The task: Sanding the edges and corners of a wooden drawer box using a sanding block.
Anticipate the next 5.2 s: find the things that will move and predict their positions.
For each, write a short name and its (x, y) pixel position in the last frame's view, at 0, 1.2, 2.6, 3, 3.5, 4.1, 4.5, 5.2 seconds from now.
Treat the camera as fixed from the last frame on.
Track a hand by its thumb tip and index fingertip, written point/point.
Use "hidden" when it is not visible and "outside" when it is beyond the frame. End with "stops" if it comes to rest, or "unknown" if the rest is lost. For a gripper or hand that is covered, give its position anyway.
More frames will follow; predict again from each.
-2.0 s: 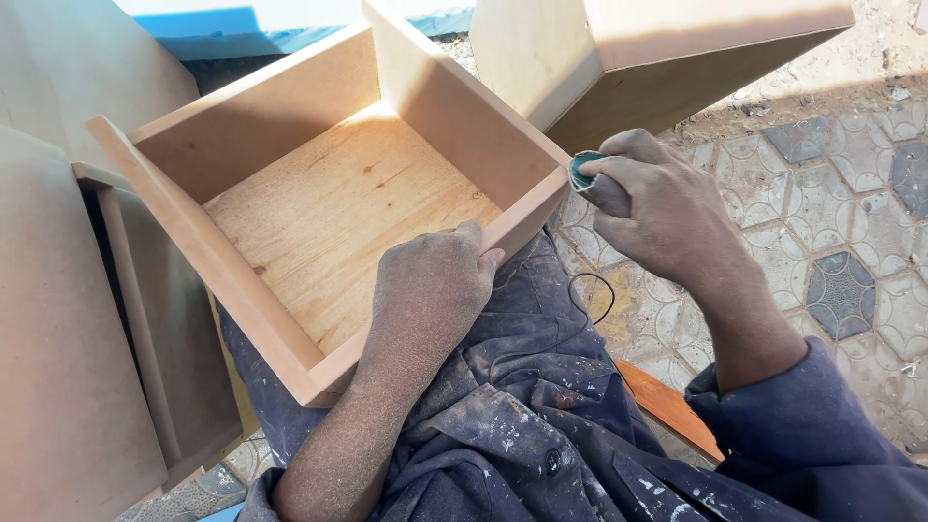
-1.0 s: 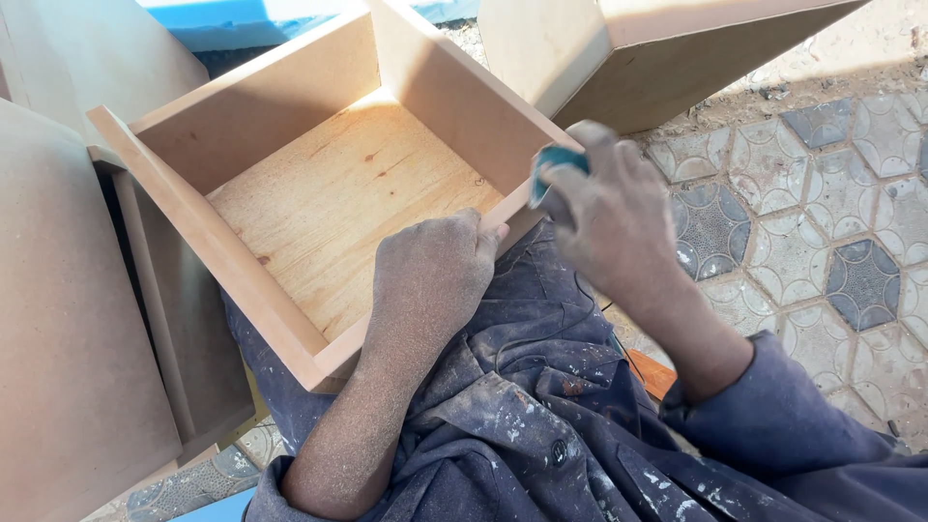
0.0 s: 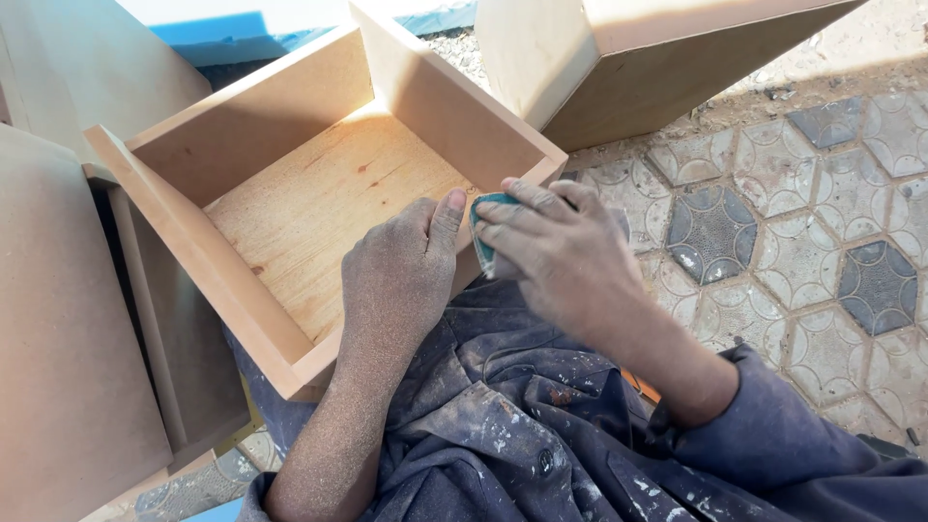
folded sandpaper block with teal backing: (510, 235) (568, 210) (534, 208) (492, 261) (498, 249) (606, 191) (574, 227) (556, 251)
left hand: (455, 193)/(447, 247) (459, 205)/(449, 237) (434, 190)/(441, 234) (426, 184)/(434, 197) (426, 180)/(444, 220) (445, 199)/(448, 217) (456, 206)/(445, 212) (462, 216)/(441, 216)
right hand: (491, 261)/(484, 235) (563, 190)/(537, 189) (527, 216)/(512, 205) (474, 293)/(449, 274) (491, 267)/(451, 234) (627, 223)/(578, 190) (601, 257)/(548, 233) (587, 282)/(533, 259)

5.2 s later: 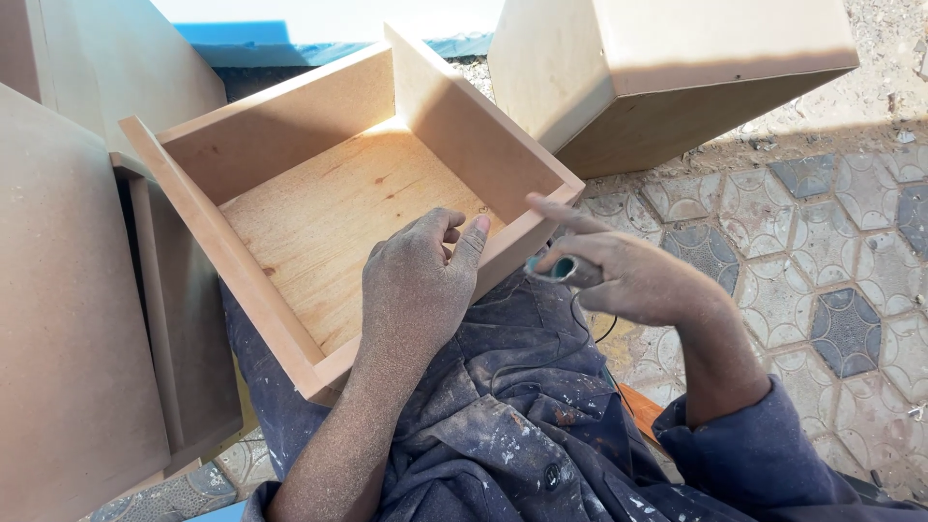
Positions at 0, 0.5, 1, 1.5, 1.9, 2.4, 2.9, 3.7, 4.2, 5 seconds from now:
wooden drawer box: (352, 210) (351, 215) (346, 212) (348, 215) (347, 211) (374, 204) (379, 203) (294, 209) (331, 212) (332, 219)
folded sandpaper block with teal backing: (567, 270) (603, 216) (595, 253) (575, 236) (603, 253) (561, 270) (521, 315) (515, 295) (470, 308) (586, 171)
left hand: (482, 228)/(459, 227) (500, 260)/(479, 240) (501, 265)/(481, 242) (500, 255)/(475, 264) (501, 260)/(473, 256) (467, 281)/(469, 264) (485, 285)/(463, 272) (378, 244)/(375, 289) (358, 266)/(374, 303) (363, 264)/(364, 298)
right hand: (595, 302)/(544, 276) (632, 251)/(596, 229) (625, 279)/(581, 266) (616, 263)/(558, 230) (630, 285)/(585, 257) (595, 298)/(549, 273) (562, 347)/(525, 312) (519, 316)/(478, 293) (442, 330)/(419, 321) (585, 170)/(569, 168)

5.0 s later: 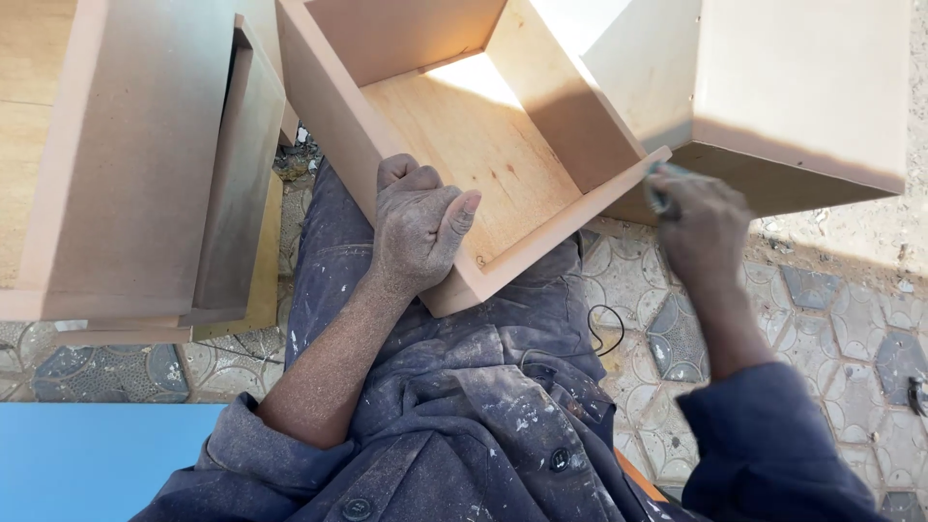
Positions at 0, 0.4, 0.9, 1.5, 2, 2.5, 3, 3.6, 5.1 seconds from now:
wooden drawer box: (461, 141) (478, 136) (499, 130) (500, 129) (497, 139) (490, 145) (489, 132) (498, 135) (491, 141)
folded sandpaper block with teal backing: (667, 194) (568, 260) (545, 320) (604, 260) (621, 242) (583, 339) (588, 354) (571, 328) (576, 321)
left hand: (478, 192)/(451, 229) (476, 186)/(457, 229) (487, 186)/(457, 226) (482, 182)/(455, 226) (494, 185)/(461, 229) (527, 203)/(522, 231) (520, 203)/(514, 222) (528, 294)/(538, 275) (499, 262)/(466, 194)
right hand: (666, 193)/(652, 186) (539, 271)/(523, 272) (562, 321)/(525, 324) (595, 261)/(579, 257) (631, 257)/(603, 244) (603, 360)/(565, 345) (584, 385)/(569, 355) (597, 364)/(554, 335) (602, 360)/(557, 329)

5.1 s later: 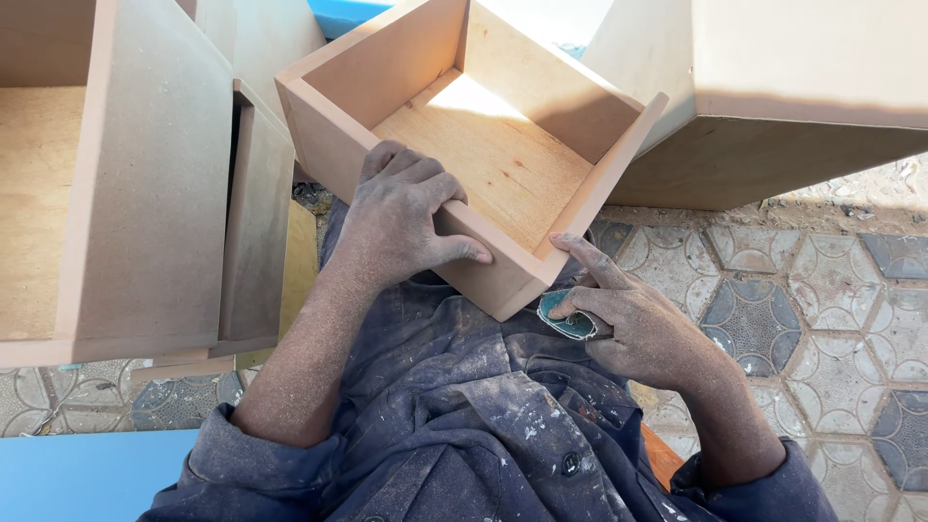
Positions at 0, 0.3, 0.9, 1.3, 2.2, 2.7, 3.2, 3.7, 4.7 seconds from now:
folded sandpaper block with teal backing: (576, 313) (625, 312) (668, 269) (661, 253) (675, 261) (667, 189) (684, 221) (662, 265) (684, 286)
left hand: (491, 265)/(452, 207) (544, 275)/(493, 225) (575, 259)/(527, 238) (578, 262)/(528, 241) (576, 263)/(528, 241) (576, 261)/(527, 239) (569, 260)/(527, 232) (572, 267)/(523, 240) (574, 270)/(521, 246)
right hand: (606, 349)/(557, 323) (654, 343)/(608, 321) (647, 294)/(641, 255) (642, 280)/(647, 227) (653, 249)/(652, 211) (641, 200)/(717, 124) (659, 202)/(686, 155) (628, 261)/(635, 208) (646, 276)/(643, 233)

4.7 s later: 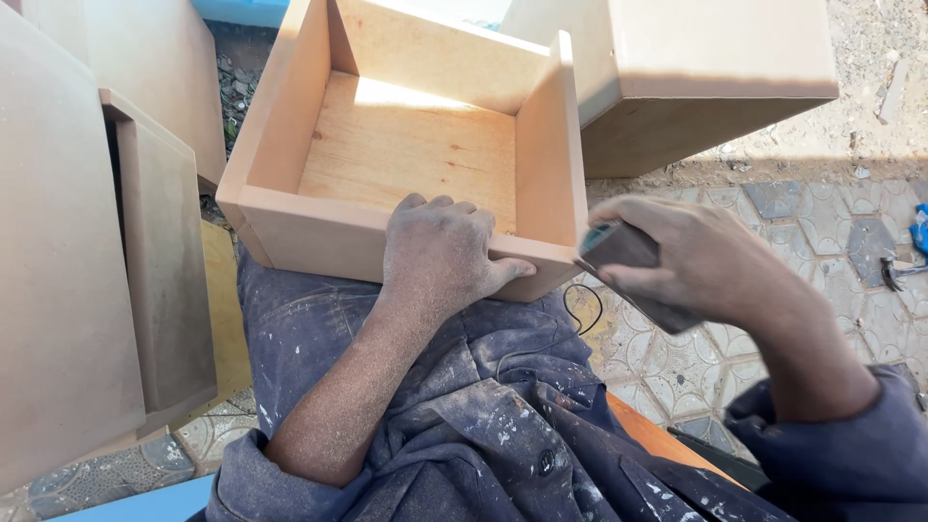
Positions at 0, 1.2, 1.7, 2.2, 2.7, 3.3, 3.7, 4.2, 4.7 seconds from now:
folded sandpaper block with teal backing: (641, 274) (612, 243) (627, 255) (611, 253) (636, 305) (608, 337) (647, 325) (638, 270) (599, 243)
right hand: (604, 268)/(595, 224) (583, 238)/(593, 183) (576, 257)/(588, 204) (560, 252)/(577, 208) (595, 307)/(590, 208) (560, 341)/(567, 243) (602, 325)/(605, 258) (597, 258)/(613, 195) (558, 244)/(575, 206)

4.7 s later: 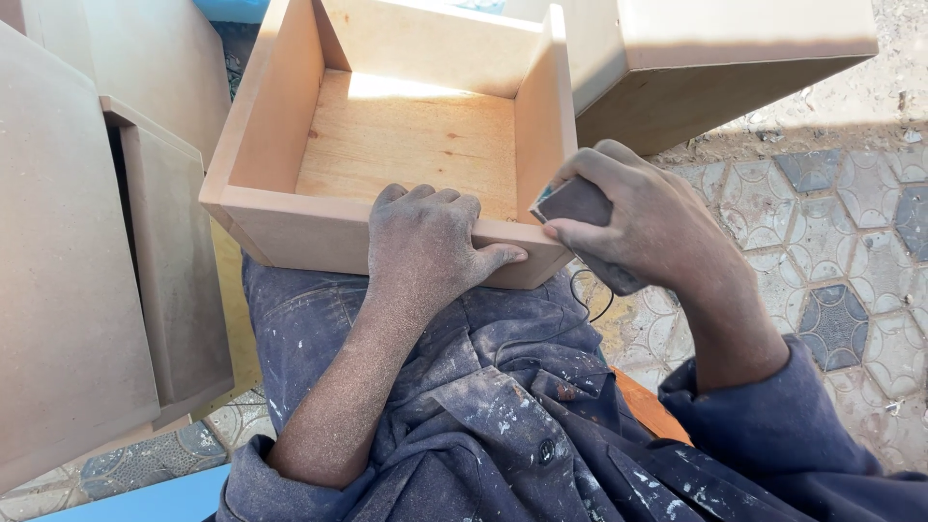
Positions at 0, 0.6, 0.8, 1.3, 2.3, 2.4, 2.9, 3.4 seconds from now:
folded sandpaper block with teal backing: (593, 231) (594, 268) (586, 276) (612, 252) (569, 218) (573, 219) (631, 344) (661, 338)
right hand: (550, 233)/(568, 193) (572, 267)/(599, 273) (569, 273)/(591, 278) (588, 252)/(616, 257) (527, 215)/(547, 190) (531, 217)/(553, 191) (574, 358)/(558, 231) (602, 345)/(609, 239)

